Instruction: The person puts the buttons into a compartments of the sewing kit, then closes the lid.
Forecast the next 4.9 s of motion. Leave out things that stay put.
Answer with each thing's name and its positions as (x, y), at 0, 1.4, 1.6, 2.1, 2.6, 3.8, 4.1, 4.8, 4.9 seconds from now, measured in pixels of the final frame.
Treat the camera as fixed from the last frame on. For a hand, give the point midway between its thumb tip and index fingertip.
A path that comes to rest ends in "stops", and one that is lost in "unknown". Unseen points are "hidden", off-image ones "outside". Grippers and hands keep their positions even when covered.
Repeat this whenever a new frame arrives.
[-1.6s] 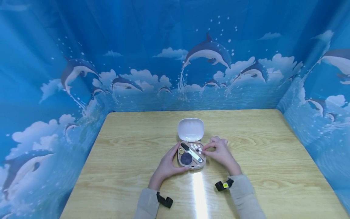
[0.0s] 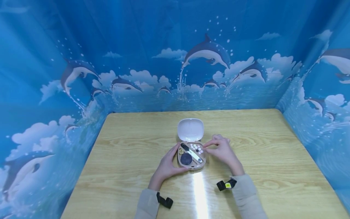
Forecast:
small pale yellow button: hidden (227, 159) (227, 159) (228, 159) (228, 159) (227, 159) (227, 157) (224, 150) (222, 149)
right hand: (204, 148) (228, 156) (230, 158) (229, 159) (229, 160) (229, 158) (228, 157) (225, 151) (224, 150)

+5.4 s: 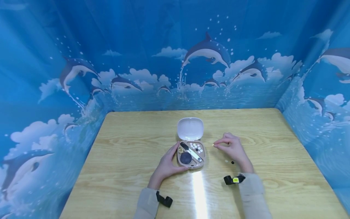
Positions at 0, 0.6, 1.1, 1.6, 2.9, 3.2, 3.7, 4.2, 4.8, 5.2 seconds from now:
small pale yellow button: (213, 144) (200, 145) (197, 146) (197, 146) stops
right hand: (214, 145) (201, 147) (197, 148) (197, 147) (195, 145) (195, 146) (201, 143) (212, 144) (223, 153) (226, 160)

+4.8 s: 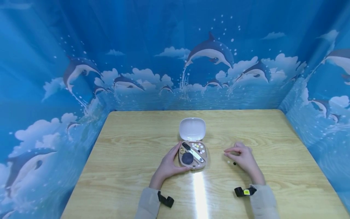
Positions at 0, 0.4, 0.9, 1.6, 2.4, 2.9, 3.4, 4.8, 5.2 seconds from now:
small pale yellow button: (229, 162) (229, 162) (228, 161) (228, 161) (222, 155) (214, 150) (206, 148) (199, 147) (198, 148)
right hand: (225, 153) (228, 161) (229, 162) (229, 162) (224, 155) (215, 151) (206, 150) (199, 148) (200, 147)

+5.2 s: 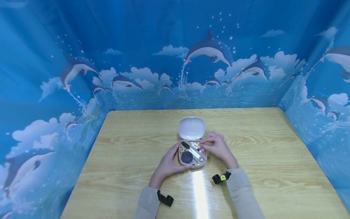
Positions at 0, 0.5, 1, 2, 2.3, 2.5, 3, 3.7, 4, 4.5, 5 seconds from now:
small black button: (234, 162) (234, 162) (234, 162) (234, 162) (234, 162) (234, 162) (233, 162) (233, 161) (233, 161) (231, 158) (226, 153)
right hand: (200, 146) (205, 143) (219, 144) (235, 160) (235, 163) (235, 163) (234, 163) (234, 162) (235, 161) (233, 158) (227, 153)

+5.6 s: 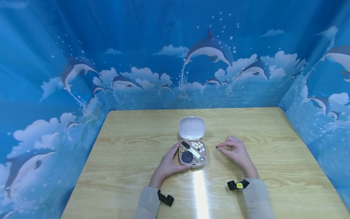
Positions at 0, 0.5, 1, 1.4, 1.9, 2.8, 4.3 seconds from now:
small black button: (217, 148) (207, 148) (201, 148) stops
right hand: (218, 148) (208, 148) (201, 148) (201, 148) (200, 148) (204, 140) (205, 120)

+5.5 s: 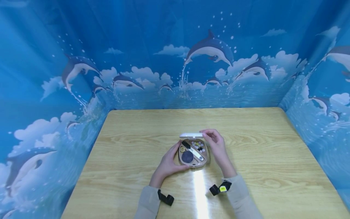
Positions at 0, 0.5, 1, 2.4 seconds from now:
white sewing kit lid: (192, 135) (193, 142) (193, 148) (193, 151)
right hand: (203, 133) (203, 141) (203, 150) (199, 155)

